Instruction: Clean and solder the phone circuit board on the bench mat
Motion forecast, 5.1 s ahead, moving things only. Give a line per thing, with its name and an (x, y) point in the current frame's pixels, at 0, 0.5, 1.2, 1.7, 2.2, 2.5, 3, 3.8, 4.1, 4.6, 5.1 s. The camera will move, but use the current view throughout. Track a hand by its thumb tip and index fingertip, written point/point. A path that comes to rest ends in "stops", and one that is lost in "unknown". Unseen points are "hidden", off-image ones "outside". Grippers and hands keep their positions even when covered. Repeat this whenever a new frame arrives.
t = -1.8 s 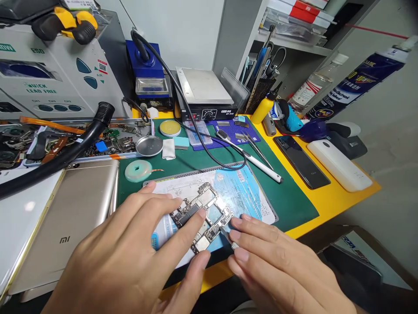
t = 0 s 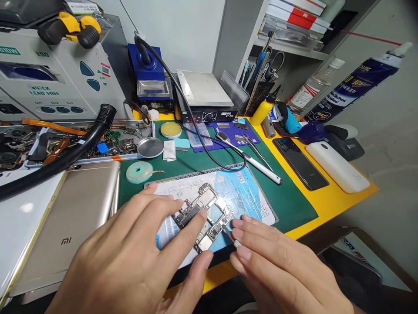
phone circuit board: (203, 218) (203, 226) (206, 231) stops
gold-handled craft knife: (236, 243) (234, 235) (277, 286) (225, 226) (225, 225) (224, 227) (225, 226) (289, 256) (282, 263) (267, 264) (226, 229)
left hand: (196, 240)/(204, 217) (191, 251)/(200, 234) (195, 247)/(206, 224) (196, 251)/(208, 227) (199, 253)/(208, 227) (198, 254)/(207, 226) (196, 254)/(208, 224) (195, 251)/(206, 224) (197, 251)/(207, 223) (196, 250)/(207, 224) (195, 251)/(207, 227)
right hand: (240, 264)/(231, 256) (243, 244)/(231, 246) (243, 245)/(230, 241) (237, 260)/(223, 243) (248, 257)/(225, 242) (240, 254)/(223, 242) (242, 253)/(222, 239) (253, 233)/(241, 229) (248, 235)/(239, 238) (240, 239)/(233, 238) (232, 248)/(221, 243)

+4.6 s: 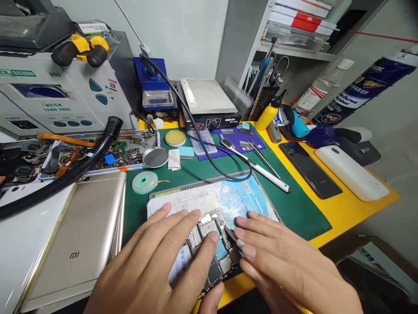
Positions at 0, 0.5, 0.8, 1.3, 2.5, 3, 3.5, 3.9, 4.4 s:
gold-handled craft knife: (278, 288) (232, 245) (231, 243) (230, 240) (311, 282) (336, 241) (375, 246) hidden (297, 138)
left hand: (202, 266)/(212, 237) (200, 267)/(212, 241) (201, 268)/(212, 238) (202, 269)/(214, 235) (200, 265)/(213, 235) (199, 262)/(214, 235) (244, 245)/(220, 237) (257, 242)/(217, 257) (204, 199)/(192, 210)
right hand: (247, 256)/(240, 256) (239, 266)/(228, 260) (236, 265)/(224, 261) (243, 268)/(226, 256) (259, 245)/(245, 247) (257, 221)/(255, 218) (266, 245)/(272, 253) unknown

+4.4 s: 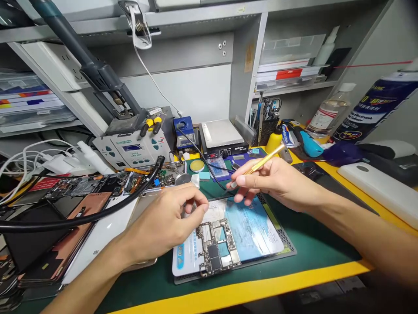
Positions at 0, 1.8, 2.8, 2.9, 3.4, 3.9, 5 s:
gold-handled craft knife: (259, 164) (272, 179) (274, 201) (273, 201) (269, 201) (270, 179) (280, 211)
right hand: (233, 183)/(234, 183) (236, 210)/(249, 212) (236, 230)/(240, 229) (235, 226)/(239, 228) (236, 233)/(235, 228) (246, 207)/(244, 198) (240, 231)/(239, 228)

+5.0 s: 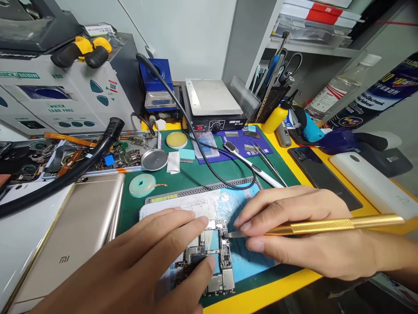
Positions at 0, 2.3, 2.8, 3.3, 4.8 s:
phone circuit board: (208, 257) hidden hidden hidden (203, 250)
gold-handled craft knife: (317, 227) (310, 274) (342, 165) (293, 131) hidden
right hand: (244, 246)/(246, 246) (253, 265)/(239, 259) (267, 171)/(270, 180) (260, 149)/(259, 151) (101, 57)/(127, 60)

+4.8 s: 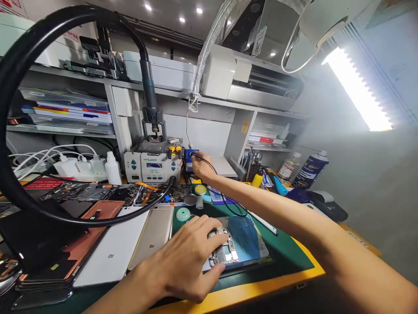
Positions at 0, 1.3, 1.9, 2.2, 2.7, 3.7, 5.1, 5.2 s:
grey soldering iron: (195, 156) (243, 178) (251, 195) (250, 199) stops
left hand: (222, 269)/(228, 245) (213, 259)/(221, 239) (210, 263)/(216, 241) (210, 264)/(216, 242) (220, 260)/(215, 246) (220, 260)/(215, 244) (217, 264)/(213, 248) (218, 263)/(213, 248)
right hand: (183, 156)/(188, 154) (250, 169)/(245, 172) (233, 195)/(243, 208) (232, 200)/(240, 206) (233, 210)/(238, 207) (233, 211)/(237, 208) (233, 204)/(238, 208) (233, 204)/(238, 207)

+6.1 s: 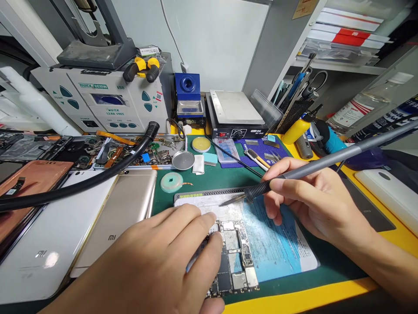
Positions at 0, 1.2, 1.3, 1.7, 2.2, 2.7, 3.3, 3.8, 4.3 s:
phone circuit board: (230, 257) (229, 258) (229, 258) (229, 257) (230, 257) (230, 257) (224, 247) (221, 229) (219, 228)
grey soldering iron: (300, 172) (302, 173) (302, 172) (303, 172) (309, 178) (304, 175) (297, 174) (295, 180) (292, 183)
left hand: (224, 280)/(215, 242) (218, 281)/(216, 239) (209, 274)/(216, 233) (221, 285)/(216, 240) (212, 275)/(214, 242) (206, 264)/(212, 243) (202, 258)/(214, 224) (203, 242)/(211, 202) (212, 266)/(218, 222)
right hand: (259, 183)/(268, 182) (263, 188)/(268, 184) (262, 187)/(270, 183) (266, 188)/(271, 183) (276, 191)/(282, 188) (276, 190)/(278, 180) (287, 181)/(296, 191) (286, 191)/(295, 201) (285, 190)/(285, 193)

